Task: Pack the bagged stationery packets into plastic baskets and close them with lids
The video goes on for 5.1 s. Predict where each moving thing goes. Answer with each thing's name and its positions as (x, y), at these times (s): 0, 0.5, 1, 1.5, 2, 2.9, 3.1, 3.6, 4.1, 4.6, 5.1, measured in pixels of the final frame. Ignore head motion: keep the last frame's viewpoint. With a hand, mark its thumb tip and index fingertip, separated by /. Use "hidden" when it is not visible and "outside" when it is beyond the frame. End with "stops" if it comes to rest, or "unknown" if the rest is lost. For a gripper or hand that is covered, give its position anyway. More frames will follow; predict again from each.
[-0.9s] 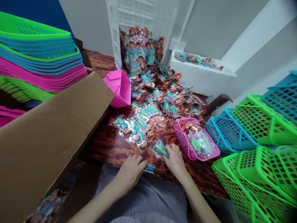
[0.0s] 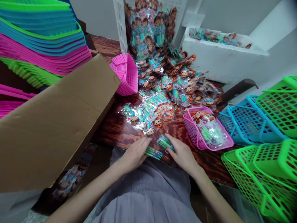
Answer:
bunch of bagged stationery packets: (152, 152) (151, 151) (157, 147) (142, 134) (142, 136) (137, 131) (149, 148) (154, 153) (155, 154) (153, 156) (149, 160)
bagged packet of green pens: (166, 144) (168, 143) (170, 140) (162, 159) (155, 158) (176, 145) (179, 146) (175, 148) (175, 140) (154, 143) (156, 152)
left hand: (146, 152)/(154, 140) (143, 153)/(150, 138) (155, 150)/(157, 147) (139, 131)/(146, 132) (139, 134)/(146, 134) (139, 137)/(142, 132) (145, 152)/(149, 147) (149, 152)/(154, 151) (150, 152)/(155, 151) (150, 151)/(154, 150) (145, 155)/(152, 153)
right hand: (169, 147)/(165, 134) (170, 146)/(166, 134) (171, 143)/(171, 128) (167, 158)/(157, 138) (164, 161)/(144, 144) (178, 142)/(176, 130) (178, 142)/(175, 132) (176, 141)/(169, 133) (176, 134)/(171, 126) (159, 147)/(153, 132) (156, 157)/(159, 134)

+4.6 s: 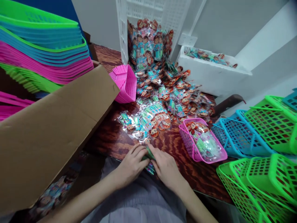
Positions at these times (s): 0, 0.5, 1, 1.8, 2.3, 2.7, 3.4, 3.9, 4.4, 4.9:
bunch of bagged stationery packets: (149, 168) (144, 173) (147, 171) (150, 167) (152, 166) (176, 147) (215, 132) (204, 136) (201, 136) (194, 139)
bagged packet of green pens: (150, 154) (152, 164) (145, 162) (154, 126) hidden hidden hidden hidden hidden hidden
pink plastic basket: (203, 141) (203, 141) (203, 141) (203, 141) (203, 141) (203, 141) (203, 141) (203, 141) (210, 141) (199, 140)
left hand: (146, 163)/(150, 162) (140, 168)/(147, 165) (141, 165)/(152, 158) (140, 168)/(150, 159) (137, 164)/(152, 155) (173, 153)/(176, 141) (215, 102)/(210, 117) (204, 123)/(199, 117) (193, 118)/(194, 114) (183, 126)/(183, 121)
right hand: (155, 159)/(150, 142) (152, 170)/(155, 145) (154, 166)/(148, 157) (157, 133)/(159, 133) (161, 159)/(160, 160) (176, 156)/(176, 137) (227, 132)/(221, 132) (212, 133)/(211, 141) (198, 131)/(197, 123) (197, 134)/(193, 126)

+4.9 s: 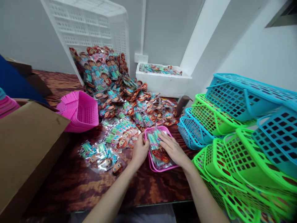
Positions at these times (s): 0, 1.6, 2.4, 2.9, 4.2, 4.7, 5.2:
pink perforated lid: hidden outside (59, 185) (145, 166) (164, 149) (166, 148) (166, 147)

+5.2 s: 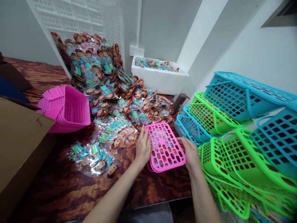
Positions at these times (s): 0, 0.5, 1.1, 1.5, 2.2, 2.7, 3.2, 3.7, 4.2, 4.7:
pink plastic basket: (163, 151) (163, 151) (163, 151) (163, 151) (163, 151) (163, 151) (163, 151) (163, 156) stops
pink perforated lid: (164, 146) (164, 146) (162, 146) (163, 146) (161, 149) (164, 150) (163, 152) (163, 154) stops
left hand: (149, 136)/(149, 127) (148, 135)/(150, 127) (145, 135)/(149, 128) (146, 135)/(149, 127) (147, 137)/(150, 129) (159, 138)/(155, 129) (158, 141)/(155, 130) (148, 141)/(147, 134) (146, 142)/(146, 137) (148, 142)/(149, 130)
right hand: (180, 138)/(174, 140) (187, 152)/(177, 145) (177, 163)/(173, 155) (176, 162)/(173, 156) (165, 139)/(165, 130) (172, 137)/(169, 130) (173, 141)/(169, 133) (171, 141)/(169, 137) (170, 138)/(166, 131) (169, 136)/(166, 130)

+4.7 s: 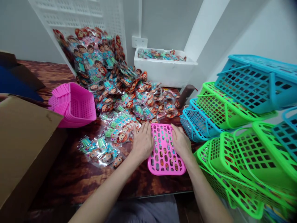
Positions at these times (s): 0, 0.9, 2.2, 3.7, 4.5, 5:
pink plastic basket: (165, 151) (153, 154) (154, 152) (155, 156) (152, 164) (149, 166)
pink perforated lid: (165, 149) (152, 148) (153, 146) (151, 156) (151, 159) (148, 160)
left hand: (151, 136)/(152, 124) (156, 177)/(166, 167) (165, 174)/(172, 162) (162, 132)/(160, 131) (154, 131)/(150, 132) (149, 131)/(145, 135)
right hand: (173, 131)/(170, 124) (158, 128)/(154, 121) (173, 153)/(172, 163) (173, 156)/(167, 145) (175, 157)/(175, 167) (176, 156)/(175, 156)

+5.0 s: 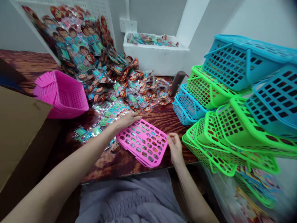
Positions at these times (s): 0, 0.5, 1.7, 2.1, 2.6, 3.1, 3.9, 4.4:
pink plastic basket: (142, 144) (143, 145) (138, 131) (137, 129) (138, 127) (140, 123) (148, 124) (149, 121)
pink perforated lid: (142, 142) (142, 142) (137, 128) (137, 126) (137, 124) (139, 120) (148, 119) (149, 117)
left hand: (142, 116)/(138, 121) (137, 116)/(137, 119) (124, 145)/(132, 138) (131, 147)/(135, 138) (124, 144)/(133, 134) (131, 138)/(136, 135) (139, 126)/(142, 123) (136, 131)/(143, 124)
right hand: (167, 136)/(167, 137) (151, 165)/(153, 147) (158, 139)/(148, 128) (150, 135)/(142, 128) (155, 129)/(145, 122) (153, 136)/(142, 131) (155, 135)/(151, 125) (157, 132)/(150, 124)

